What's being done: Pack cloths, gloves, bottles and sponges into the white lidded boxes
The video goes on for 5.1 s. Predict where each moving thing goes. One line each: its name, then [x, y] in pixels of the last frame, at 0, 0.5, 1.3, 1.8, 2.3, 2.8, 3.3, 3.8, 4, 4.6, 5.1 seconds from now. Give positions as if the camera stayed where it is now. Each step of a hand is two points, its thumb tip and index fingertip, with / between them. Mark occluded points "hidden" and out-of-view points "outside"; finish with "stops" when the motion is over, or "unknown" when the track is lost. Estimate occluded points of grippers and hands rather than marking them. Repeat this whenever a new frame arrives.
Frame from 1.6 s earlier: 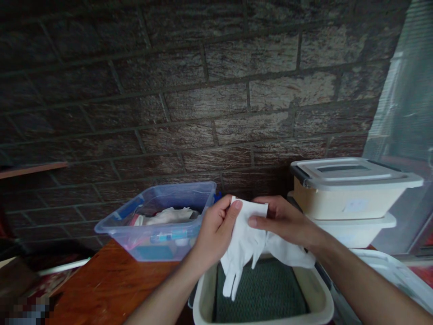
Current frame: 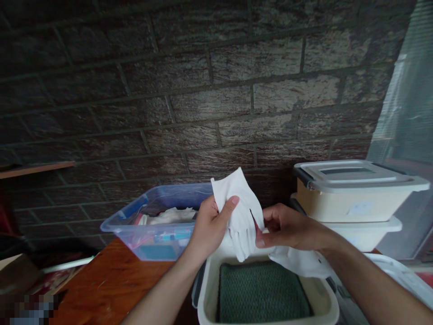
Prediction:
white fabric glove: [238, 212] [251, 235] [270, 223] [243, 224] [226, 212] [244, 238] [237, 224] [241, 205] [246, 200] [242, 213] [243, 250]
white fabric glove: [299, 261] [291, 249] [311, 244] [296, 265] [293, 241] [271, 247] [260, 228] [252, 239] [252, 230] [294, 252] [255, 232]
left hand: [240, 200]/[241, 203] [258, 218]/[257, 224] [255, 242]/[256, 208] [238, 202]/[243, 210] [221, 191]/[224, 205] [246, 207]/[248, 216] [238, 201]/[247, 199] [248, 206]/[256, 211] [245, 204]/[257, 205] [232, 196]/[246, 192] [245, 205]/[261, 205]
right hand: [257, 244]/[254, 242] [258, 213]/[253, 216] [271, 203]/[270, 214] [251, 241]/[255, 246] [270, 209]/[261, 202] [272, 242]/[266, 218] [258, 207]/[263, 213] [251, 212]/[246, 215] [256, 205]/[250, 208] [285, 199]/[280, 197] [258, 203]/[251, 199]

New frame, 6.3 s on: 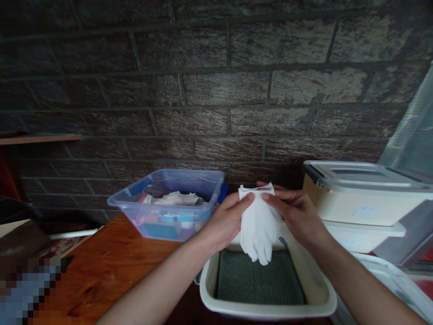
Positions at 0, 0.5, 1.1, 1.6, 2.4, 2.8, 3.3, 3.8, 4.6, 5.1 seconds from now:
white fabric glove: [260, 223] [259, 217] [259, 222] [260, 223] [248, 213] [242, 207] [258, 221] [278, 205] [270, 240] [263, 232]
left hand: [258, 195]/[265, 195] [258, 196]/[261, 189] [256, 196]/[251, 195] [260, 196]/[247, 199] [238, 179]/[229, 183] [231, 175]/[222, 177] [251, 192]/[241, 195] [271, 223]/[266, 211] [271, 214]/[267, 212] [264, 197]/[255, 207]
right hand: [265, 198]/[260, 192] [271, 195]/[269, 197] [271, 195]/[271, 198] [269, 198]/[273, 197] [264, 208]/[260, 212] [264, 219]/[262, 219] [263, 203]/[260, 209] [286, 184]/[292, 196] [260, 210]/[268, 218] [274, 253]/[264, 241]

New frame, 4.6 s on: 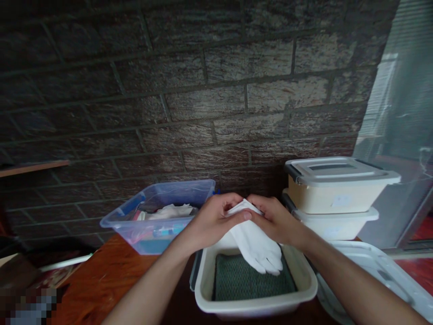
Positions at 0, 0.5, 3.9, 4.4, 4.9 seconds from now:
white fabric glove: [254, 239] [247, 233] hidden hidden [256, 276]
left hand: [252, 216]/[250, 214] [242, 202]/[237, 211] unknown
right hand: [244, 214]/[252, 219] [258, 250]/[252, 241] unknown

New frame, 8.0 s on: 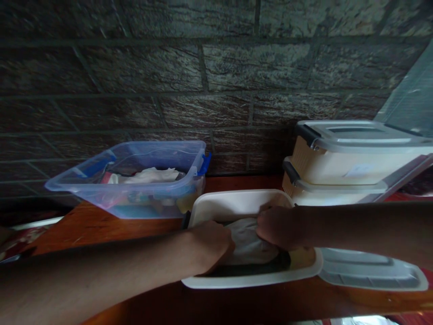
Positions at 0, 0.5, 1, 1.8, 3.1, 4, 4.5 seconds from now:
white fabric glove: [248, 243] [250, 243] [248, 243] [242, 233] stops
small bottle with blue cap and label: hidden hidden hidden hidden [155, 174] [227, 156] [237, 165]
left hand: [220, 254]/[214, 260] [226, 250]/[227, 249] [227, 251]/[226, 234] [160, 167]/[162, 173] unknown
right hand: [280, 240]/[275, 242] [273, 237]/[270, 236] [267, 233]/[259, 225] [210, 163]/[212, 168] [161, 184]/[165, 174] [229, 102]/[231, 97] [255, 131]/[236, 119]

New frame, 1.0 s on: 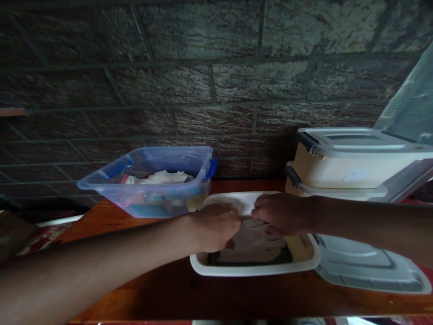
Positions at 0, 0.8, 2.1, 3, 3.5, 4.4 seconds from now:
white fabric glove: [252, 241] [246, 232] stops
small bottle with blue cap and label: hidden hidden [167, 176] [234, 160] [242, 168] [241, 159]
left hand: [232, 249]/[231, 233] [174, 170]/[175, 176] unknown
right hand: [270, 233]/[262, 225] [218, 167]/[219, 171] [173, 186]/[175, 177] [236, 121]/[237, 115] [256, 141]/[241, 131] [240, 168]/[233, 165]

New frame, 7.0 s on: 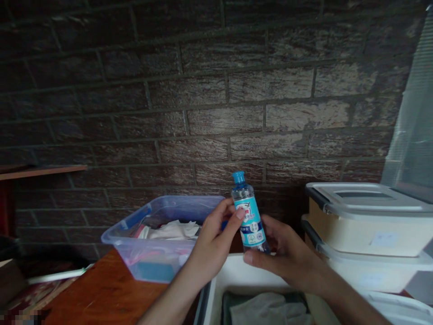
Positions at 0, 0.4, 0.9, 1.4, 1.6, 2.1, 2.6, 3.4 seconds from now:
small bottle with blue cap and label: [249, 217] [246, 223] [259, 215] [254, 217] [254, 217] [251, 218] stops
left hand: [246, 212]/[250, 204] [243, 208]/[246, 197] [254, 195]/[247, 179] [248, 199]/[246, 180] [249, 200]/[246, 179] [248, 198]/[244, 183] stops
right hand: [249, 261]/[246, 236] [254, 262]/[245, 251] [267, 262]/[251, 231] [259, 259]/[248, 238] [258, 257]/[249, 239] [259, 253]/[250, 248] [256, 257]/[249, 239] [258, 263]/[245, 241]

